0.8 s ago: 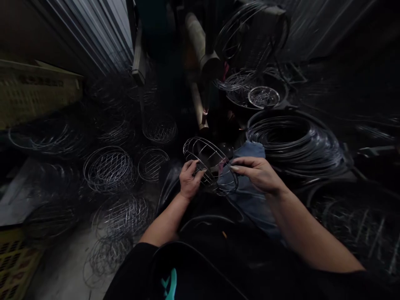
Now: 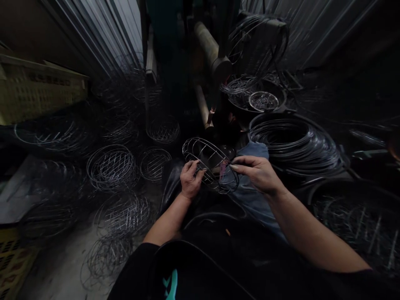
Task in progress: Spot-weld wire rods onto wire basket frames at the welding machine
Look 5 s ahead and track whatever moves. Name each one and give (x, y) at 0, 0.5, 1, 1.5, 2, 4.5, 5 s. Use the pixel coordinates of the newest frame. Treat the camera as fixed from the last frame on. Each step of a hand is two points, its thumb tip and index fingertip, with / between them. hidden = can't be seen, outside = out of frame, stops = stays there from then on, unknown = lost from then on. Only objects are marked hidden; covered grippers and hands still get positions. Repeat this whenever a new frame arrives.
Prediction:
round wire basket with side ribs: (210, 164) (201, 163) (189, 156) (173, 170) (175, 173) hidden hidden
round wire basket frame with crossbars: (369, 232) (369, 232) (369, 232) hidden hidden hidden (383, 233)
left hand: (204, 169)/(200, 161) (199, 171)/(196, 163) (191, 160)/(187, 148) (165, 159)/(170, 156) (164, 163)/(174, 158) unknown
right hand: (230, 166)/(230, 164) (231, 175)/(231, 170) (245, 174)/(245, 170) (243, 184)/(243, 177) (237, 183)/(239, 177) (210, 182)/(208, 180) (367, 229)/outside

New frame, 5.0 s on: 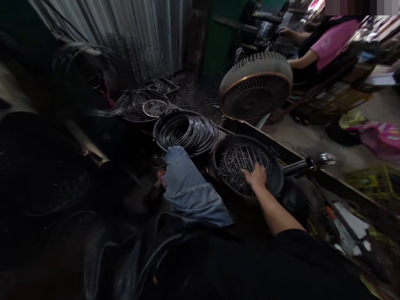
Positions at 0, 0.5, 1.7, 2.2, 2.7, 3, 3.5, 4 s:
round wire basket frame with crossbars: (249, 163) (257, 162) (146, 177) (119, 210) (96, 207) (109, 189) (102, 182) (101, 181)
right hand: (242, 168)/(252, 162) (248, 161)/(259, 155) (170, 187)/(157, 174) (138, 204)/(131, 191) unknown

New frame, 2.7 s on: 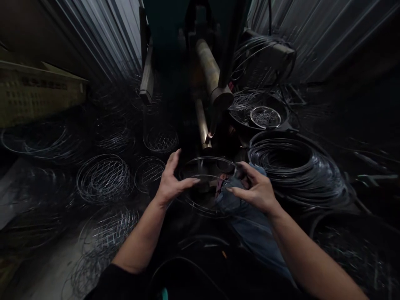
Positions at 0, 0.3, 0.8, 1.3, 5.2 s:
round wire basket frame with crossbars: (208, 183) (211, 170) (209, 161) (216, 163) (214, 141)
left hand: (195, 179)/(181, 151) (190, 179)/(174, 161) (190, 167)/(175, 153) (189, 161)/(177, 147) (200, 156)/(193, 142)

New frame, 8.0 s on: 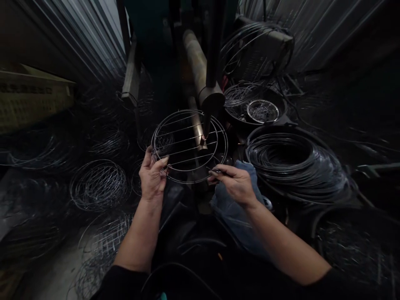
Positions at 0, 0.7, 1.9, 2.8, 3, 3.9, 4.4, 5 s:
round wire basket frame with crossbars: (189, 146) (186, 138) (188, 133) (190, 129) (190, 128) (191, 130) (187, 131) (185, 131)
bunch of short wire rods: (214, 172) (206, 163) (206, 152) (205, 144) (205, 144) (222, 149) (208, 159) (199, 146)
left hand: (168, 158)/(154, 146) (164, 150)/(151, 139) (167, 141)/(156, 131) (168, 134)/(157, 126) (168, 133)/(157, 125) (168, 134)/(159, 126) (168, 136)/(156, 128) (167, 137)/(154, 129)
right hand: (211, 171)/(210, 170) (204, 164)/(203, 162) (204, 152)/(204, 151) (205, 145)/(205, 145) (205, 144)/(204, 144) (219, 148)/(222, 146) (205, 160)/(211, 162) (197, 147)/(195, 150)

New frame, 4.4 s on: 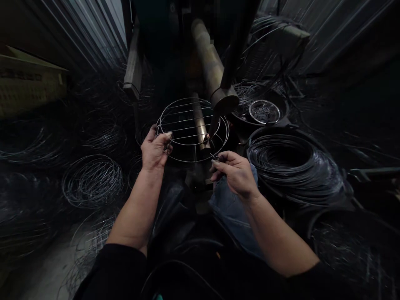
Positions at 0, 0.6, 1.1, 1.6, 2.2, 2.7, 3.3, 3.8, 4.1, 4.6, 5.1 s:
round wire basket frame with crossbars: (192, 128) (190, 129) (193, 127) (193, 124) (194, 123) (194, 124) (194, 127) (186, 134) (188, 136) (195, 137) (197, 139)
bunch of short wire rods: (214, 159) (205, 145) (210, 148) (210, 145) (210, 143) (212, 144) (237, 177) (236, 182) (231, 173) (229, 170) (250, 197)
left hand: (172, 133)/(159, 124) (171, 135)/(157, 125) (176, 134)/(160, 125) (176, 132)/(161, 124) (176, 131)/(161, 124) (176, 131)/(161, 125) (165, 116)/(161, 120) (164, 137)/(154, 135) (167, 141)/(156, 144) (173, 142)/(164, 143) (175, 144)/(166, 145)
right hand: (212, 160)/(218, 162) (202, 146)/(200, 149) (209, 149)/(210, 148) (210, 147)/(210, 146) (210, 144)/(211, 144) (211, 144)/(211, 144) (232, 177)/(237, 170) (233, 183)/(240, 186) (228, 174)/(233, 176) (228, 171)/(231, 169) (248, 200)/(251, 200)

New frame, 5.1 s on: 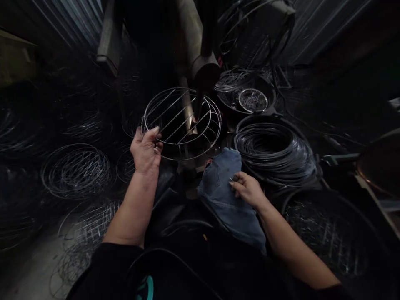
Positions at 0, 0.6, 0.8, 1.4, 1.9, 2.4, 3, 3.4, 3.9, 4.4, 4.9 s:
round wire basket frame with crossbars: (181, 123) (186, 124) (183, 123) (176, 117) (177, 111) (178, 109) (178, 109) (178, 108) (178, 108) stops
bunch of short wire rods: (233, 180) (230, 173) (212, 151) (197, 137) (197, 130) (196, 128) (196, 129) (196, 127) (196, 126) (196, 127) (201, 127)
left hand: (158, 128)/(149, 129) (162, 128)/(153, 129) (161, 128)/(152, 130) (156, 124)/(146, 125) (157, 115)/(147, 118) (157, 113)/(149, 116) stops
right hand: (231, 183)/(234, 183) (230, 176)/(230, 177) (213, 154)/(210, 154) (197, 138)/(197, 137) (197, 133)/(197, 134) (196, 131)/(196, 132) (196, 130)/(198, 130) (197, 129)/(199, 129) (196, 128)/(199, 129) (197, 127)/(199, 128) (203, 127)/(204, 128)

